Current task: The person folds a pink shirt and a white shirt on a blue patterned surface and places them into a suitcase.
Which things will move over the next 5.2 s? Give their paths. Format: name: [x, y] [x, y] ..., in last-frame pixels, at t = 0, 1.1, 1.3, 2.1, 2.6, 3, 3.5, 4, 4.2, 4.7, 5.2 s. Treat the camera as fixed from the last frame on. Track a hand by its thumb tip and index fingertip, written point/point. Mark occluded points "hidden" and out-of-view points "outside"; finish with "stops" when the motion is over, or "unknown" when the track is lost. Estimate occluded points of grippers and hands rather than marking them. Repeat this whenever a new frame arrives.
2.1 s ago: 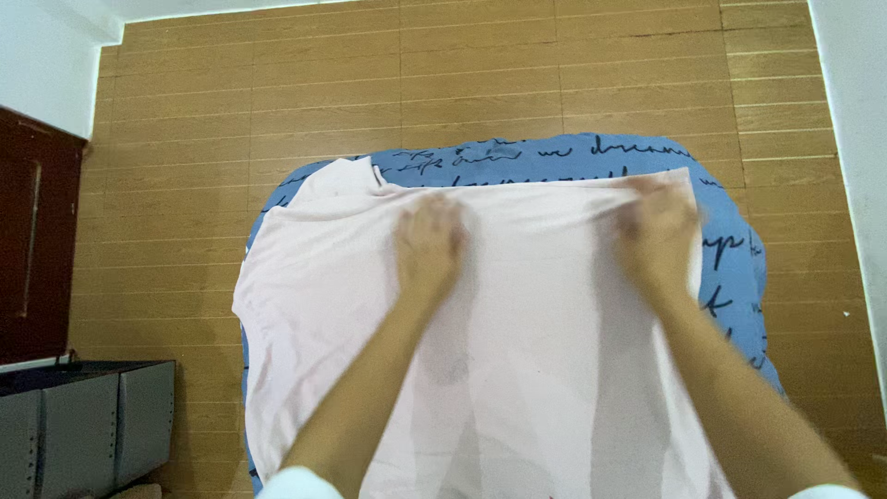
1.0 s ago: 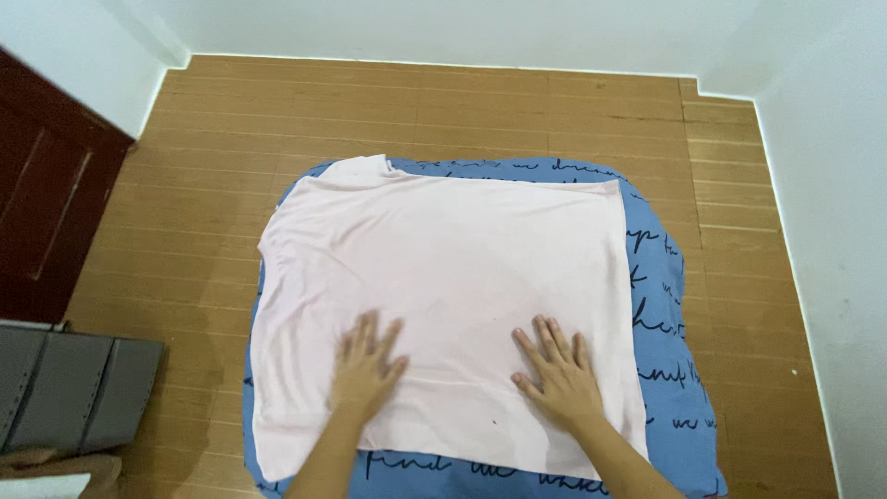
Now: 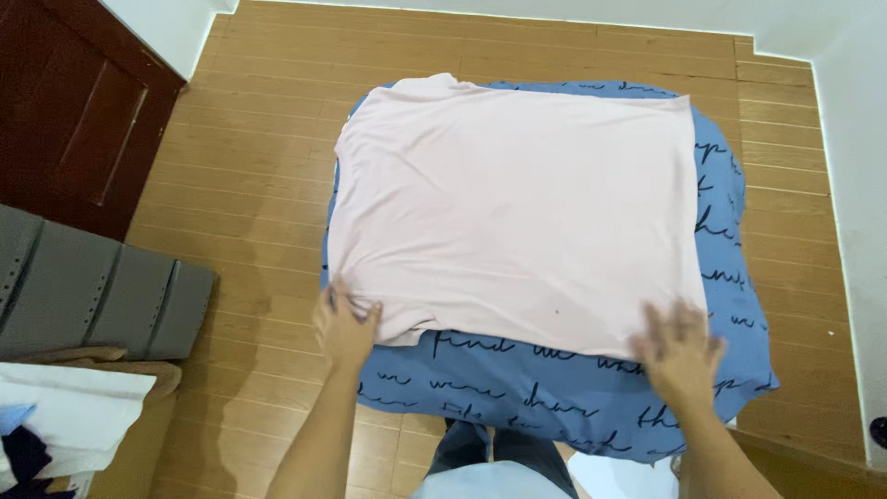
pink T-shirt: [516, 215] [518, 203] [517, 215] [513, 231] [510, 218] [505, 230] [500, 220] [496, 219] [500, 215] [515, 212] [514, 209]
left hand: [385, 310]/[345, 278] [352, 325]/[342, 326] [338, 272]/[336, 288] [320, 249]/[311, 252] [378, 222]/[373, 195] [377, 182]/[368, 158] [384, 165]/[367, 139] [427, 297]/[417, 250] [404, 318]/[384, 273] [367, 341]/[348, 337] [372, 346]/[370, 351]
right hand: [631, 342]/[653, 304] [685, 342]/[707, 345] [689, 334]/[718, 322] [524, 270]/[521, 255] [512, 290]/[508, 254] [561, 259]/[572, 228] [552, 263]/[554, 228] [543, 327]/[553, 281] [586, 342]/[607, 299] [674, 353]/[706, 356] [693, 350]/[695, 351]

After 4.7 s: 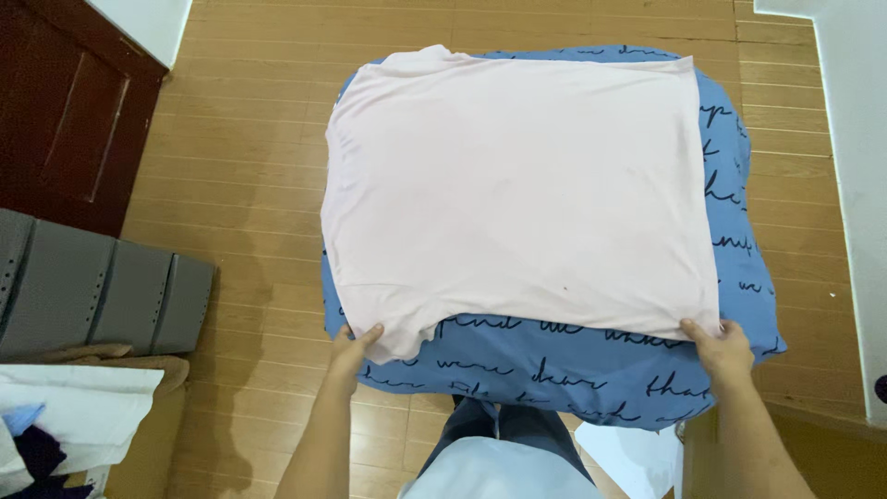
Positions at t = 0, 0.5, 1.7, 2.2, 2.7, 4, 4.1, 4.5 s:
pink T-shirt: [520, 190] [519, 187] [504, 167] [513, 174] [523, 185] [504, 168] stops
left hand: [376, 327]/[357, 324] [381, 332]/[379, 337] [339, 179]/[337, 173] [329, 199]/[323, 194] [346, 277]/[334, 277] [343, 264]/[329, 259] [338, 266]/[324, 246] [376, 215]/[403, 226]
right hand: [684, 324]/[716, 325] [704, 319]/[704, 320] [682, 235]/[685, 227] [675, 230]/[690, 216] [546, 274]/[554, 270] [404, 179]/[427, 154] [416, 192]/[435, 164] [435, 182]/[431, 160]

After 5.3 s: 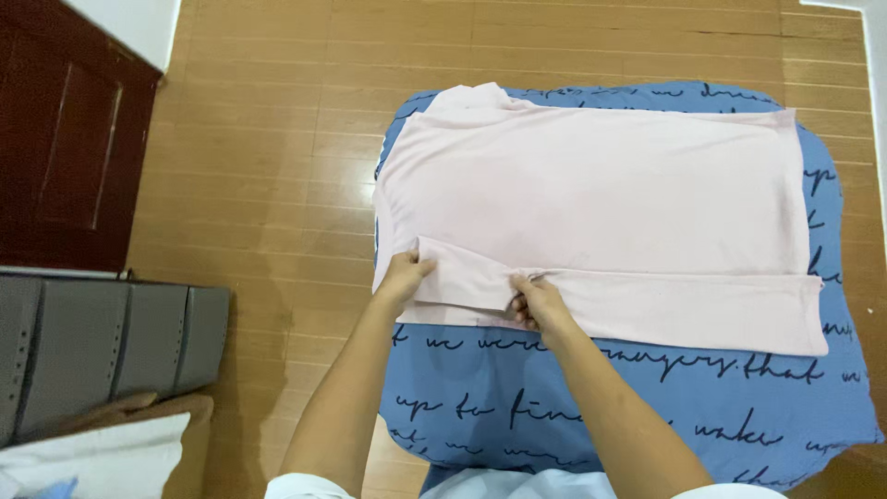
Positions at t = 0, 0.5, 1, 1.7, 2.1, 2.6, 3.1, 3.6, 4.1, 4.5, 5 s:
pink T-shirt: [596, 222] [597, 220] [601, 221] [590, 220] [579, 210] [585, 220] [565, 237] [570, 242] [581, 211] [592, 236] [583, 243]
left hand: [435, 261]/[433, 253] [424, 257]/[417, 235] [502, 309]/[492, 299] [547, 281]/[545, 266] [585, 303]/[593, 265] [493, 203]/[488, 165] [423, 97]/[402, 90] [428, 72]/[421, 74] [397, 52]/[395, 51] [391, 206]/[393, 202] [379, 234]/[380, 227]
right hand: [514, 277]/[513, 296] [528, 273]/[523, 290] [531, 280]/[526, 301] [702, 288]/[708, 272] [638, 323]/[635, 278] [663, 232]/[668, 190] [694, 142]/[699, 124] [700, 135]/[707, 130] [724, 117]/[736, 115] [767, 218]/[773, 205] [787, 241]/[778, 236]

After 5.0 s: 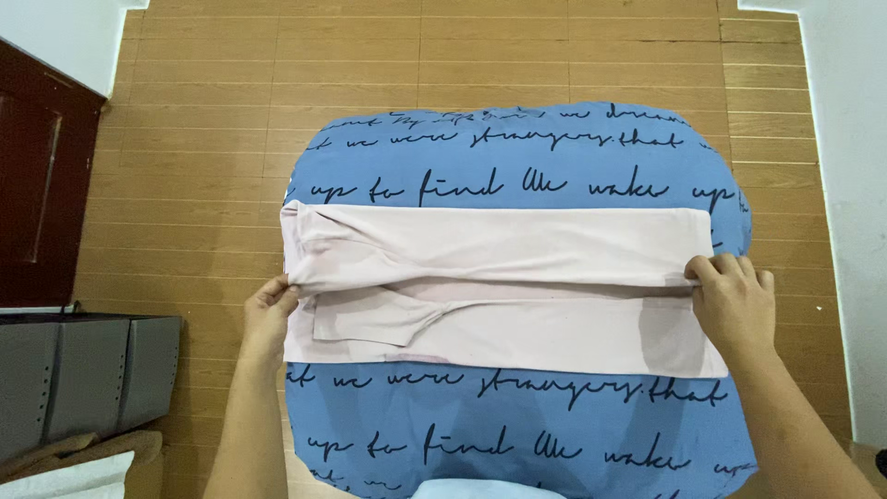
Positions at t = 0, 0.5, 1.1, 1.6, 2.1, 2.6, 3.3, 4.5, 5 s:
left hand: [297, 286]/[299, 277] [314, 302]/[320, 289] [281, 223]/[311, 239] [303, 225]/[304, 230] [309, 219]/[309, 212] [287, 215]/[298, 209] [340, 250]/[340, 244] [439, 312]/[434, 291] [461, 298]/[456, 290]
right hand: [702, 281]/[694, 276] [599, 287]/[595, 281] [355, 286]/[347, 257] [360, 355]/[364, 344] [367, 299]/[370, 295] [348, 352]/[342, 339] [405, 229]/[425, 234] [499, 325]/[515, 309] [656, 325]/[663, 309]

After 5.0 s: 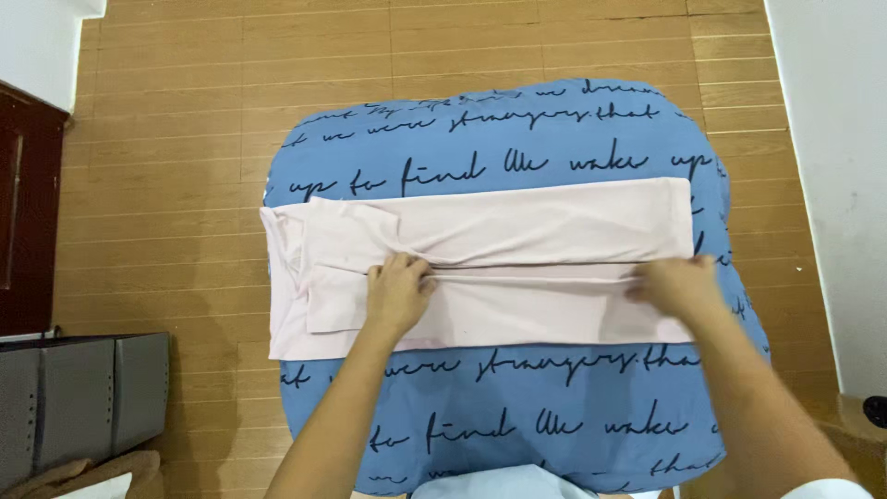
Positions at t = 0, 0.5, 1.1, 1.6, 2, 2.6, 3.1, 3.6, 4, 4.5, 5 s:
pink T-shirt: [485, 273] [484, 264] [446, 264] [399, 265] [405, 264] [399, 270] [409, 274] [546, 275] [554, 277] [476, 279] [466, 283]
left hand: [434, 284]/[429, 276] [481, 290]/[469, 256] [522, 274]/[515, 237] [447, 227]/[451, 213] [423, 224]/[415, 189] [454, 279]/[444, 234] [481, 276]/[470, 236] [606, 299]/[607, 252] [599, 293]/[602, 263] [454, 234]/[458, 224] [398, 239]/[391, 220]
right hand: [627, 297]/[634, 281] [652, 252]/[686, 249] [599, 235]/[610, 211] [444, 268]/[455, 215] [434, 287]/[459, 245] [512, 249]/[514, 253] [535, 258]/[531, 255] [684, 258]/[689, 255] [675, 300]/[700, 266] [447, 330]/[449, 266] [405, 353]/[395, 295]

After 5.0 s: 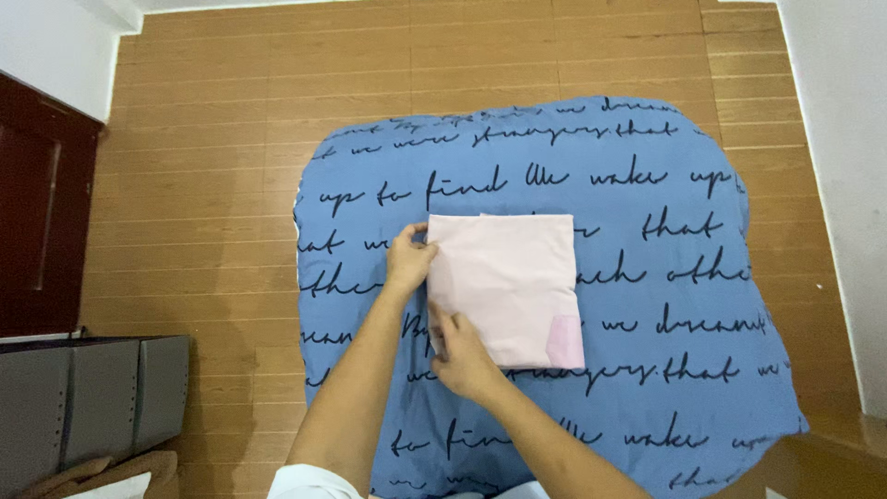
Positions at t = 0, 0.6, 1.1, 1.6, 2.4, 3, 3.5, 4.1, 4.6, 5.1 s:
pink T-shirt: [503, 291] [484, 290] [499, 289] [548, 179] [530, 304] [531, 296] stops
left hand: [435, 247]/[427, 229] [540, 253]/[553, 244] [491, 207]/[503, 200] [444, 218]/[452, 209] [478, 363]/[464, 353] [460, 275]/[455, 275] [455, 240]/[457, 227] [463, 230]/[464, 222] [476, 330]/[459, 338] [476, 348]/[466, 353]
right hand: [446, 358]/[436, 301] [525, 331]/[556, 329] [552, 323]/[557, 304] [638, 230]/[613, 206] [595, 367]/[591, 332] [594, 329]/[608, 321] [605, 233]/[598, 218] [564, 225]/[564, 210] [456, 238]/[469, 227] [462, 206]/[474, 211]

